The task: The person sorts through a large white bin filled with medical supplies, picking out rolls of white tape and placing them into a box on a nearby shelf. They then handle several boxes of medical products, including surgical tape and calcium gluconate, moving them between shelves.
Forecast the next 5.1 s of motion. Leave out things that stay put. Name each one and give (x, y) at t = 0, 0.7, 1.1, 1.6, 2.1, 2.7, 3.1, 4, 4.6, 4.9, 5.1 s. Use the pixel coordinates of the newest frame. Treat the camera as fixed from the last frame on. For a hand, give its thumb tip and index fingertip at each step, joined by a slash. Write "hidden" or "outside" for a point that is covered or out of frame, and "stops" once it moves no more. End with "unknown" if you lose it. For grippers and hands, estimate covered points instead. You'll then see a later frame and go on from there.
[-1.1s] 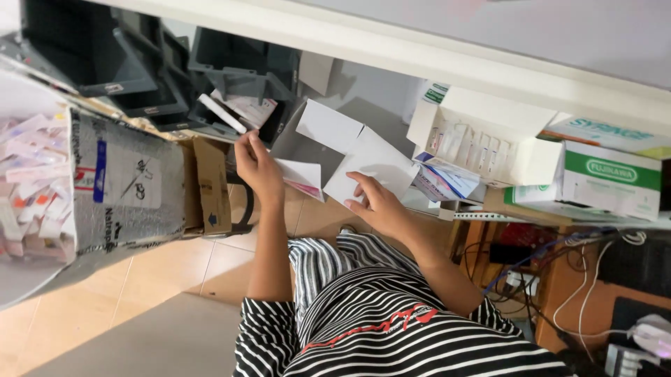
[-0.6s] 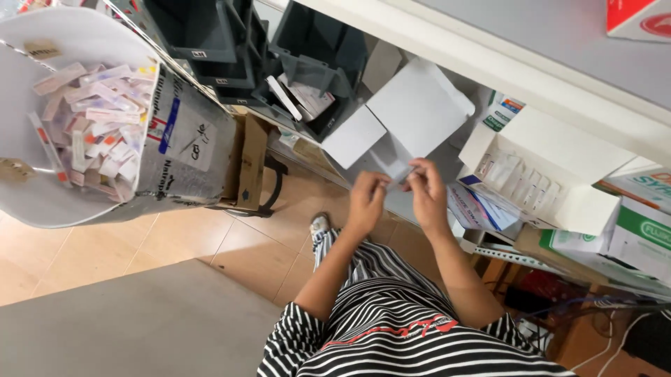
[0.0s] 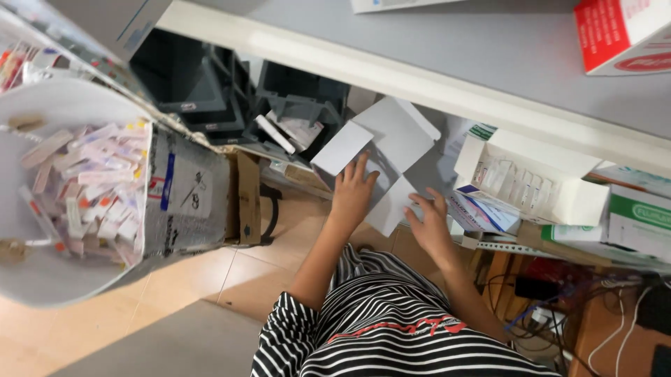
open white cardboard box with pink stripe: (377, 173) (393, 181) (406, 178) (424, 160) stops
white and blue calcium gluconate box: (521, 184) (521, 184) (521, 184) (546, 196) (580, 198) (610, 199) (606, 199) (578, 190) (645, 314) hidden hidden
left hand: (365, 190)/(377, 170) (359, 180)/(357, 161) (382, 157)/(377, 147) (455, 178)/(462, 163) (498, 157)/(501, 147) (507, 201)/(529, 180) (510, 199)/(526, 187) (520, 211)/(522, 172) (523, 371)/(434, 279) outside/(281, 332) unknown
right hand: (406, 209)/(412, 195) (429, 195)/(439, 177) (427, 217)/(430, 208) (611, 234)/(636, 229) (589, 225)/(611, 210) (576, 227)/(587, 218) (579, 226)/(590, 220) (548, 227)/(573, 207) (520, 269)/(610, 272) (535, 276)/outside (613, 254)/outside

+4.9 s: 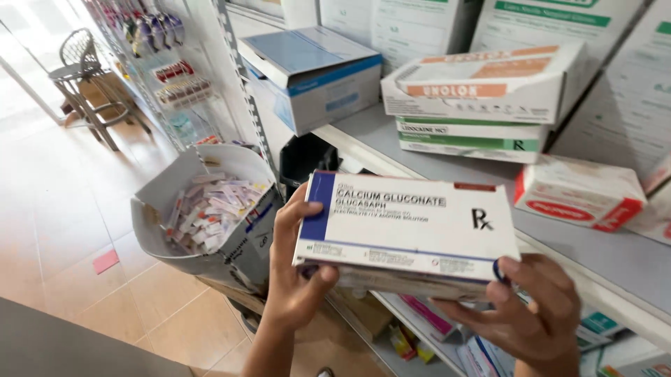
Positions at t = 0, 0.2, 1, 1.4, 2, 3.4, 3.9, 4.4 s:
white and blue calcium gluconate box: (407, 232) (430, 195) (551, 154) (574, 137) outside hidden outside outside
left hand: (332, 269)/(316, 202) (346, 201)/(343, 153) (469, 166)/(449, 102) (451, 137)/(438, 83) outside outside outside outside
right hand: (443, 303)/(493, 286) (470, 282)/(514, 259) (562, 252)/(578, 218) (584, 245)/(582, 241) outside unknown

